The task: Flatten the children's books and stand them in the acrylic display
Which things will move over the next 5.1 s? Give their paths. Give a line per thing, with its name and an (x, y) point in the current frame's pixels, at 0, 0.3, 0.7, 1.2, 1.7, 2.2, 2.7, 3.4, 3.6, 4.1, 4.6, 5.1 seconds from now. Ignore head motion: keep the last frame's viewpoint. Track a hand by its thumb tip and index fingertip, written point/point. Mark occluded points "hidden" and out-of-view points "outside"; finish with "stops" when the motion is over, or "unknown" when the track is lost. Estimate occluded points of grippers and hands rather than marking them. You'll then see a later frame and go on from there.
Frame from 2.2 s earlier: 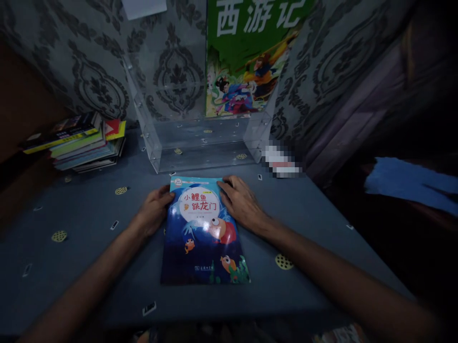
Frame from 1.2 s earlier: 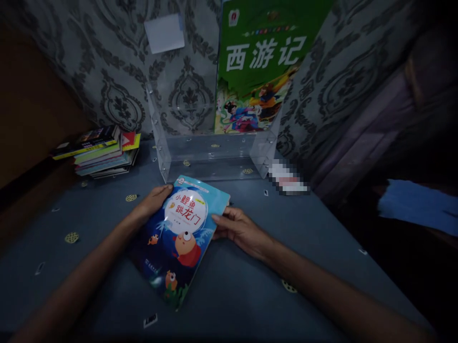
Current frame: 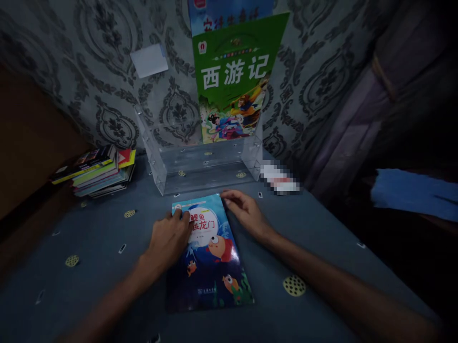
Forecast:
left hand: (190, 221)/(188, 221) (191, 217)/(191, 212) (191, 217)/(192, 211) (190, 217)/(195, 211) (202, 213)/(219, 203) (206, 209)/(221, 198) (220, 268)/(240, 261) (225, 321)/(253, 314) (224, 324)/(253, 319) (174, 230)/(178, 214) stops
right hand: (224, 202)/(219, 199) (209, 224)/(197, 217) (218, 212)/(208, 202) (226, 204)/(216, 189) (227, 199)/(222, 183) (228, 203)/(221, 185) (222, 209)/(214, 193) (221, 242)/(215, 225) (225, 260)/(215, 238) (187, 263)/(182, 237) (199, 220)/(202, 201) (220, 207)/(209, 197)

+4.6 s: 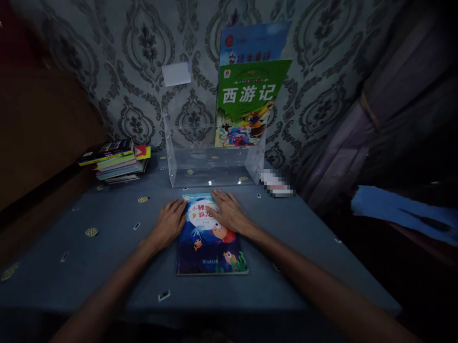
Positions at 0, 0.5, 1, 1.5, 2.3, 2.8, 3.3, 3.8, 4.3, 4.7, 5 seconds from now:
left hand: (185, 213)/(188, 202) (186, 213)/(190, 203) (195, 203)/(206, 195) (200, 202)/(212, 195) (214, 218)/(228, 212) (216, 275)/(237, 268) (218, 273)/(228, 254) (216, 277)/(232, 258) (207, 265)/(219, 244) (201, 257)/(216, 239) (200, 259)/(216, 240)
right hand: (207, 209)/(209, 195) (225, 201)/(216, 192) (228, 198)/(218, 187) (231, 195)/(221, 184) (228, 197)/(221, 186) (225, 199)/(219, 188) (225, 199)/(218, 190) (224, 201)/(217, 196) (234, 210)/(219, 200) (227, 216)/(218, 200) (227, 213)/(217, 201)

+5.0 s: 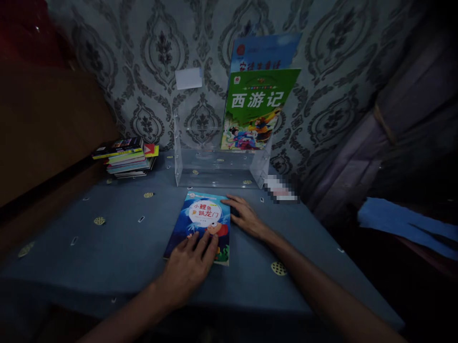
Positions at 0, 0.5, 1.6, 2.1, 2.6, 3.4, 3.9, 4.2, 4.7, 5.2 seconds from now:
blue children's book with cartoon fish cover: (201, 226) (204, 230) (210, 230) (208, 227) (202, 232) (202, 226) (208, 202) (217, 181) (216, 232) (215, 232)
left hand: (200, 254)/(217, 238) (213, 267)/(218, 243) (188, 206)/(187, 206) (186, 202)/(185, 201) (190, 203)/(191, 201) (178, 195)/(183, 198) (189, 173)/(195, 178) (190, 163)/(197, 169) (192, 249)/(199, 228) (200, 234)/(198, 231)

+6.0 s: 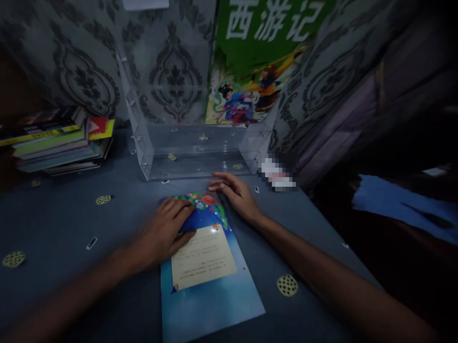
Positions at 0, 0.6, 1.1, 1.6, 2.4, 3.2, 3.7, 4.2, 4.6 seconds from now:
blue children's book with cartoon fish cover: (203, 255) (200, 252) (203, 252) (202, 255) (199, 242) (200, 246) (198, 245) stops
left hand: (194, 229)/(199, 211) (227, 239)/(234, 227) outside/(260, 289) (191, 238)/(199, 220) (174, 205)/(182, 193) (174, 208)/(177, 194) (107, 196)/(112, 189) (182, 280)/(190, 239) (178, 272)/(187, 236)
right hand: (219, 185)/(211, 176) (218, 181)/(210, 179) (216, 186)/(209, 184) (213, 192)/(204, 190) (206, 191)/(196, 190) (205, 195)/(195, 191) (208, 198)/(201, 190) (234, 252)/(220, 234) (239, 317)/(224, 260)

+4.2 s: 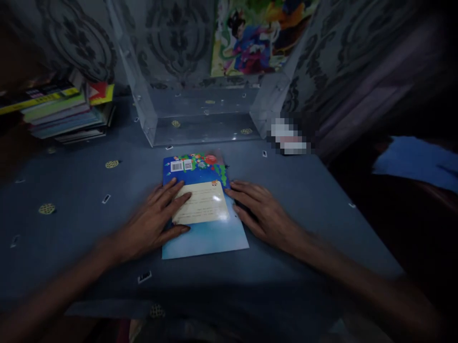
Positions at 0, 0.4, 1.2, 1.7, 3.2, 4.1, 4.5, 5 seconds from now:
blue children's book with cartoon fish cover: (200, 202) (199, 203) (180, 190) (181, 190) (185, 197) (191, 177) stops
left hand: (186, 228)/(194, 195) (183, 221)/(191, 193) (170, 197)/(175, 181) (186, 177)/(189, 164) (159, 242)/(181, 229) (149, 175)/(159, 175) (159, 164)/(169, 154) (159, 163)/(169, 155)
right hand: (235, 207)/(223, 193) (236, 256)/(225, 213) (222, 233)/(208, 201) (192, 163)/(184, 153) (227, 184)/(225, 173) (169, 175)/(162, 163) (195, 175)/(197, 156) (212, 179)/(213, 158)

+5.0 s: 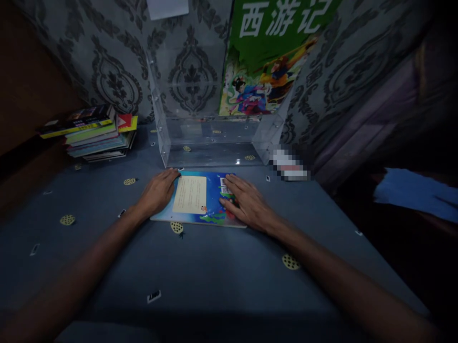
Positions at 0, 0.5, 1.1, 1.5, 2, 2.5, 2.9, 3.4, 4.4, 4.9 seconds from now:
blue children's book with cartoon fish cover: (201, 196) (200, 196) (198, 198) (193, 217) (210, 278) (209, 310) (224, 297) (226, 185) (210, 197) (188, 222)
left hand: (173, 182)/(182, 175) (172, 182)/(181, 175) (172, 182)/(178, 177) (169, 195)/(171, 189) (170, 273)/(187, 243) (148, 316)/(181, 286) (178, 266)/(193, 236) (187, 174)/(200, 175) (193, 182)/(204, 187) (174, 193)/(178, 198)
right hand: (221, 199)/(221, 181) (224, 207)/(220, 193) (223, 230)/(220, 211) (208, 247)/(215, 212) (236, 329)/(218, 265) (243, 331)/(217, 313) (270, 322)/(249, 293) (267, 149)/(244, 156) (229, 167)/(214, 169) (215, 204)/(208, 222)

